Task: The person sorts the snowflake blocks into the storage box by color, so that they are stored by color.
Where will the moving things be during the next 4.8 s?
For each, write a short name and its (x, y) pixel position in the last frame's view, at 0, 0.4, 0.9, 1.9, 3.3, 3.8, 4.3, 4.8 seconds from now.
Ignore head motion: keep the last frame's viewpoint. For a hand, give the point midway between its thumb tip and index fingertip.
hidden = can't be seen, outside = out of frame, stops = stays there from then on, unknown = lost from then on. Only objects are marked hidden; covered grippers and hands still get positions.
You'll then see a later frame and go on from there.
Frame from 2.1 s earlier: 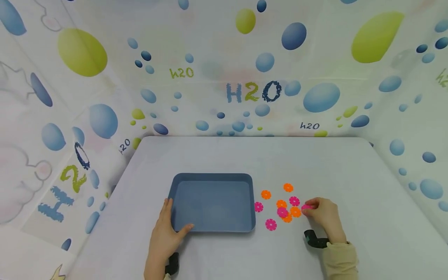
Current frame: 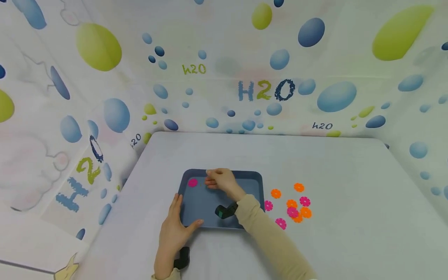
pink snowflake block: (305, 201) (305, 201) (305, 201) (303, 205) (202, 186) stops
right hand: (202, 172) (252, 162) (298, 191) (296, 206) (198, 188) (198, 186) (220, 163) (264, 175)

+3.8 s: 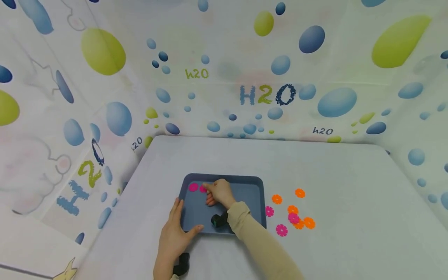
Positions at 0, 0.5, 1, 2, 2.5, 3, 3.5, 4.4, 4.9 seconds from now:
pink snowflake block: (269, 212) (269, 212) (269, 212) (271, 212) (277, 198) (240, 180) (215, 187) stops
right hand: (199, 190) (222, 166) (265, 179) (261, 210) (266, 198) (235, 179) (208, 189) (211, 182) (250, 170)

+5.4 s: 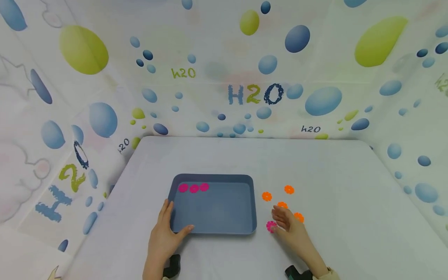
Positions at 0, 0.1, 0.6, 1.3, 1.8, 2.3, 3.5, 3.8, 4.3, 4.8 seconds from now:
pink snowflake block: (272, 226) (272, 227) (275, 228) (234, 181) (216, 185) stops
pink snowflake block: (283, 214) (283, 214) (283, 214) (283, 214) (283, 214) (283, 214) (292, 221) (298, 221) (304, 223) (256, 187)
orange snowflake block: (299, 218) (299, 218) (299, 218) (299, 218) (299, 218) (299, 218) (303, 218) (310, 218) stops
right hand: (267, 215) (266, 219) (265, 230) (228, 185) (210, 190) (212, 184) (281, 218) (289, 219) (293, 222) (251, 186)

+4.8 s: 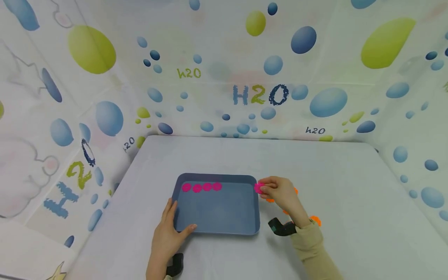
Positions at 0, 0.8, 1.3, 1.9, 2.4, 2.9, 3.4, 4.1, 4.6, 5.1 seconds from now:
pink snowflake block: (260, 187) (228, 188) stops
orange snowflake block: (270, 199) (270, 199) (270, 199) (270, 199) (270, 200) (261, 187) (201, 189) (183, 201) stops
right hand: (255, 186) (225, 188) (246, 172) (261, 194) (263, 200) (252, 187) (197, 189) (178, 205) (199, 187) (271, 177)

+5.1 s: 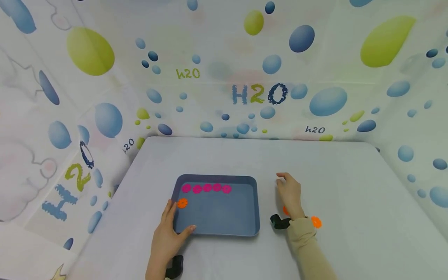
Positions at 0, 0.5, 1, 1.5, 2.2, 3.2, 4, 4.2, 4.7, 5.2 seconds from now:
orange snowflake block: (294, 192) (295, 192) (297, 195) (268, 186) (191, 206) stops
right hand: (272, 177) (289, 187) (292, 193) (261, 184) (186, 205) (196, 196) (254, 178) (269, 191) (280, 205) (276, 207)

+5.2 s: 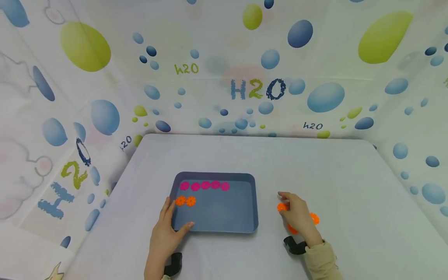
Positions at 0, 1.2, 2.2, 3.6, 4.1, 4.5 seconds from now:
orange snowflake block: (283, 207) (199, 198) (204, 201) stops
orange snowflake block: (293, 229) (293, 229) (293, 229) (295, 227) (295, 226) (281, 212)
right hand: (275, 203) (197, 197) (207, 195) (286, 224) (286, 227) (272, 214)

